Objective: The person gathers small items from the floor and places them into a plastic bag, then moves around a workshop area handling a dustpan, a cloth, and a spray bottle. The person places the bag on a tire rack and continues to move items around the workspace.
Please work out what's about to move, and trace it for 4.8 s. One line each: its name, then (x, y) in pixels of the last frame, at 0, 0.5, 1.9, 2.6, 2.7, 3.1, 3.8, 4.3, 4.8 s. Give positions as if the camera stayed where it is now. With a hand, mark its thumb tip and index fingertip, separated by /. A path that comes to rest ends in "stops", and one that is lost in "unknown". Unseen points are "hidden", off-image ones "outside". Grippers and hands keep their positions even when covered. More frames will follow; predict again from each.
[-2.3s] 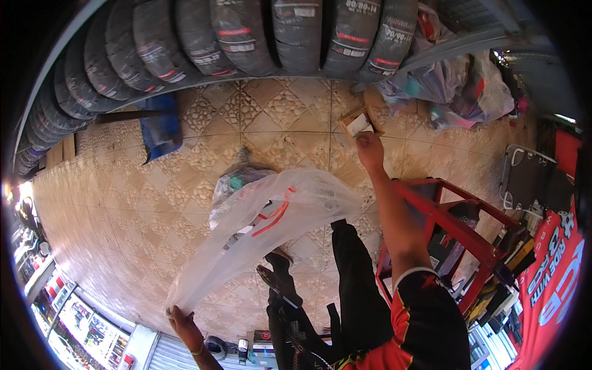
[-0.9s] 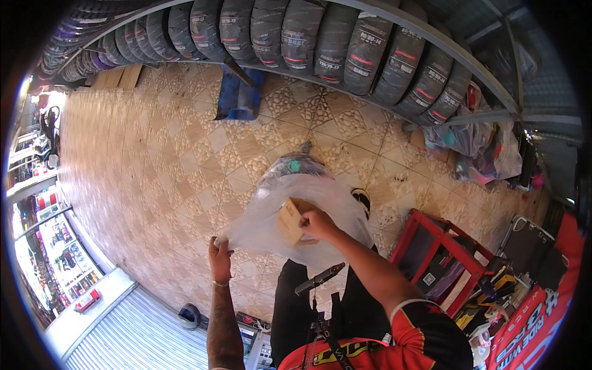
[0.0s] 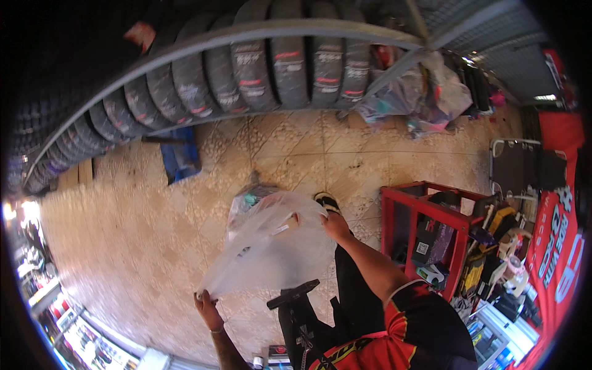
large translucent plastic bag: (268, 242) (296, 221) (403, 130) stops
left hand: (204, 292)/(196, 288) (206, 272)/(204, 266) (341, 126)/(334, 126) (291, 157)/(281, 141) (257, 170)/(247, 155) (192, 216)/(181, 205) (201, 239)/(188, 229) (204, 234)/(186, 225) (166, 167)/(152, 158)
right hand: (324, 218)/(328, 217) (401, 194)/(399, 193) (406, 176)/(406, 171) (395, 297)/(395, 294) (394, 292)/(396, 289) (402, 262)/(404, 256) (407, 256)/(409, 249) (427, 241)/(424, 239) (397, 292)/(399, 290)

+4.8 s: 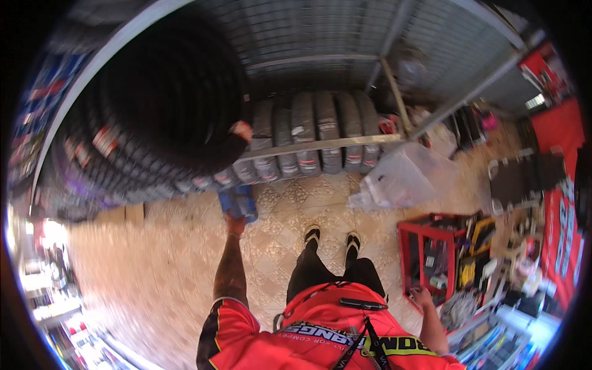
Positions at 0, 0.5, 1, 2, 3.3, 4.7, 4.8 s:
blue long-handled dustpan: (239, 203) (239, 207) (240, 207) (267, 209) (362, 227) (460, 280) (491, 312)
left hand: (244, 216)/(230, 209) (235, 193)/(223, 185) (235, 194)/(226, 186) (256, 203)/(254, 202) (310, 181)/(306, 189) (353, 214)/(349, 208) (393, 235)/(390, 227)
right hand: (411, 290)/(413, 289) (380, 281)/(385, 276) (376, 296)/(381, 294) (363, 296)/(369, 293) (402, 317)/(403, 316) (455, 278)/(465, 276) (461, 278)/(468, 276)

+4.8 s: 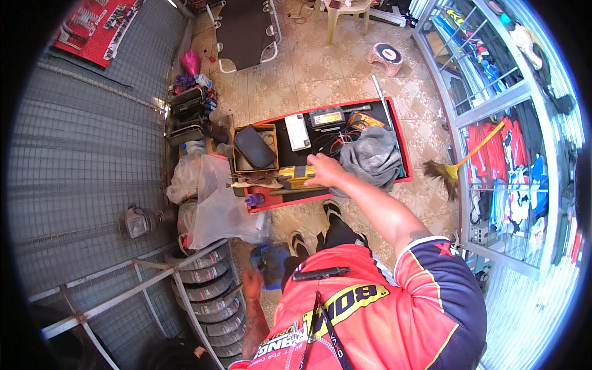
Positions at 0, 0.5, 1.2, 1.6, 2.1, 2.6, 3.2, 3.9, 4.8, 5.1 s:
yellow and black tool case: (298, 177) (302, 206) (307, 211) (306, 200) (311, 189) (306, 183) (303, 180) (303, 180) (299, 175) (298, 175)
gray cloth rag: (372, 158) (372, 158) (436, 149) (500, 156) (503, 174) (509, 203) (473, 222) (488, 222) (486, 217) (480, 207)
left hand: (257, 272)/(253, 269) (282, 208)/(283, 199) (287, 211)/(288, 206) (288, 199)/(289, 197) (295, 187)/(296, 187) (291, 179)/(294, 181) (291, 177)/(296, 178) (291, 176)/(295, 176) (278, 172)/(286, 169) (277, 171)/(284, 169)
right hand: (308, 187)/(311, 165) (317, 194)/(317, 180) (476, 147)/(479, 127) (550, 168)/(558, 151) (552, 185)/(559, 173) (558, 225)/(567, 212) (542, 248)/(557, 230) (547, 257)/(562, 244) (519, 238)/(526, 241) (512, 225)/(520, 233)

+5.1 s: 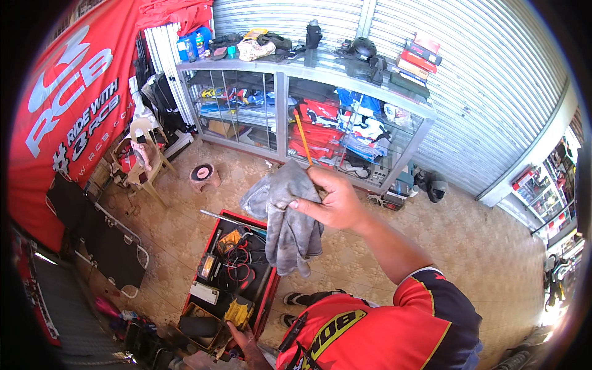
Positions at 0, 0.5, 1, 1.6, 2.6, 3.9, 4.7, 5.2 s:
gray cloth rag: (289, 215) (273, 224) (261, 258) (242, 285) (241, 246) stops
left hand: (226, 324)/(230, 318) (231, 324)/(232, 318) (236, 320)/(235, 319) (248, 320)/(234, 330) (254, 328)/(240, 337) (275, 327)/(269, 328) (306, 257)/(295, 254) (298, 236)/(289, 237)
right hand: (294, 205)/(310, 194) (281, 207)/(278, 191) (267, 248)/(267, 241) (248, 281)/(245, 272) (289, 261)/(288, 253) (359, 265)/(363, 272) (396, 267)/(401, 271) (378, 226)/(381, 230)

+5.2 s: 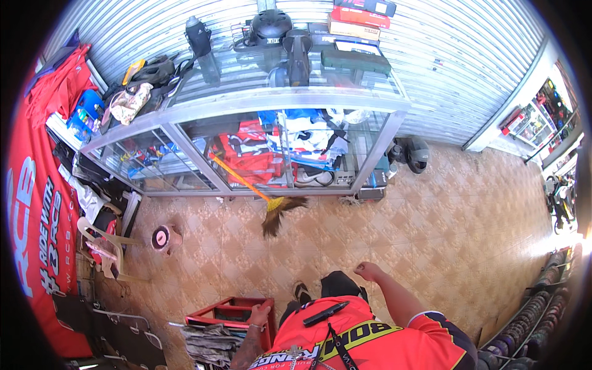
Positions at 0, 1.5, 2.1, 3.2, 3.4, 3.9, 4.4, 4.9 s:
crumpled clear plastic wrapper: hidden (326, 117) (302, 183) (341, 207) (323, 208) (337, 203) (300, 240) (302, 338)
left hand: (269, 307)/(262, 306) (269, 271)/(256, 275) (278, 263)/(265, 267) (289, 305)/(279, 314) (298, 307)/(287, 318) (335, 312)/(328, 327) (363, 324)/(363, 338) (378, 334)/(385, 342)
right hand: (354, 272)/(359, 270) (327, 125)/(330, 119) (296, 179)/(299, 183) (331, 208)/(332, 202) (315, 204)/(312, 199) (321, 214)/(325, 206) (295, 252)/(289, 243) (291, 352)/(296, 347)

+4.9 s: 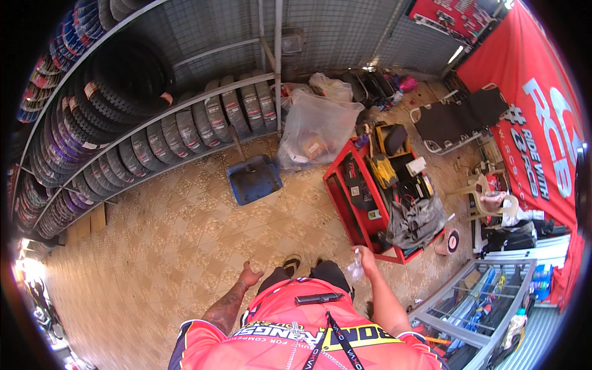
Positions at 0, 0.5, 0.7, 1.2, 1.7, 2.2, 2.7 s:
crumpled clear plastic wrapper: (355, 266) (340, 130) (347, 96) (341, 120) (329, 132) hidden hidden
left hand: (261, 273)/(246, 260) (251, 262)/(234, 263) (254, 245)/(236, 246) (258, 221)/(234, 218) (259, 217)/(233, 214) (261, 213)/(236, 210) (261, 189)/(237, 184)
right hand: (361, 248)/(354, 250) (339, 122)/(339, 115) (346, 98)/(346, 93) (342, 120)/(342, 117) (329, 132)/(330, 130) (317, 128)/(318, 130) (369, 32)/(374, 25)

